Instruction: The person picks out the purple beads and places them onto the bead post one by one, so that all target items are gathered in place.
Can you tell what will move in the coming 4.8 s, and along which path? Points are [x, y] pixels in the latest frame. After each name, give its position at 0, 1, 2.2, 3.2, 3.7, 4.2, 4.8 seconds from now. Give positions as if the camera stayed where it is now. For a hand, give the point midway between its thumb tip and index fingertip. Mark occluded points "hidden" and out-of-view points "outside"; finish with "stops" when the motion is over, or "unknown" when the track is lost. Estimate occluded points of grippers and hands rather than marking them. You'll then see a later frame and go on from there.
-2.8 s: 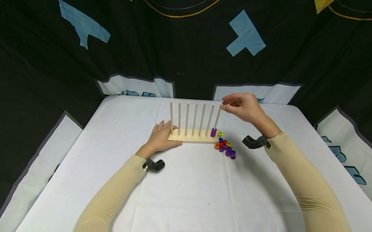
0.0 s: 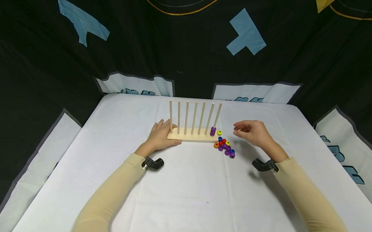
purple bead: [228, 148] [228, 148] [228, 148] [230, 145] [235, 140] [235, 120] [227, 101]
right hand: [230, 129] [228, 146] [224, 148] [225, 146] [230, 141] [229, 120] [221, 102]

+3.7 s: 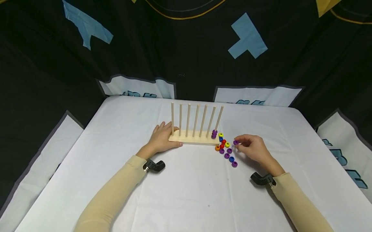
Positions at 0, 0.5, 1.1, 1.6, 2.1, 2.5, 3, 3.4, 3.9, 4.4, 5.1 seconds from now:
purple bead: [236, 142] [236, 122] [228, 104] [223, 103] [223, 104] [223, 106] [222, 107] [221, 109] [215, 129] stops
right hand: [231, 143] [230, 122] [223, 104] [218, 104] [217, 104] [217, 106] [218, 108] [219, 107] [221, 108] [225, 115] [229, 135]

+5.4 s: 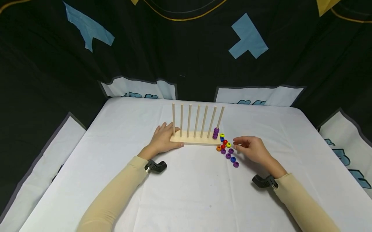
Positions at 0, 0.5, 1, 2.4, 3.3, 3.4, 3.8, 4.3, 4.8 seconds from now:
purple bead: [231, 151] [231, 151] [230, 151] [232, 149] [232, 136] [230, 133] [229, 118] [229, 106] [225, 103]
right hand: [229, 144] [227, 148] [226, 149] [227, 149] [226, 137] [225, 134] [224, 119] [223, 106] [220, 104]

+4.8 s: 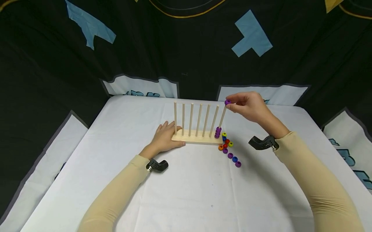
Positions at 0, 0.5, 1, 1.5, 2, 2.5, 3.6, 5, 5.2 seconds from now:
purple bead: [227, 102] [227, 104] [225, 107] [224, 112] [219, 127] stops
right hand: [222, 103] [221, 105] [220, 108] [221, 109] [223, 111] [225, 124] [226, 148] [224, 154] [227, 152]

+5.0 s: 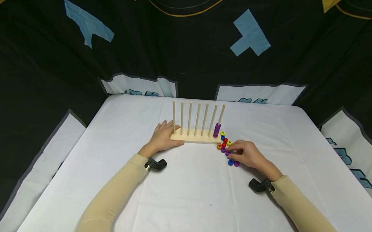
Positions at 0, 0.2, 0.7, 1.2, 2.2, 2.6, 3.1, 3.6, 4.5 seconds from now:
purple bead: [228, 153] [230, 151] [231, 148] [233, 146] [234, 123] [233, 110] [229, 102] [225, 103] [224, 106]
right hand: [223, 154] [225, 151] [226, 148] [227, 146] [228, 123] [227, 111] [224, 102] [220, 103] [218, 107]

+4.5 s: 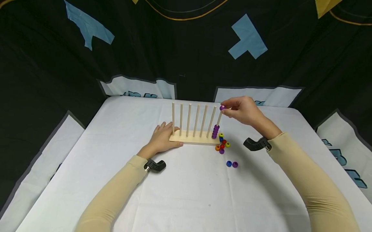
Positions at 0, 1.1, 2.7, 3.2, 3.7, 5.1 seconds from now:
purple bead: [222, 108] [217, 124] stops
right hand: [217, 109] [218, 112] [220, 141] [218, 148] [216, 150] [214, 154]

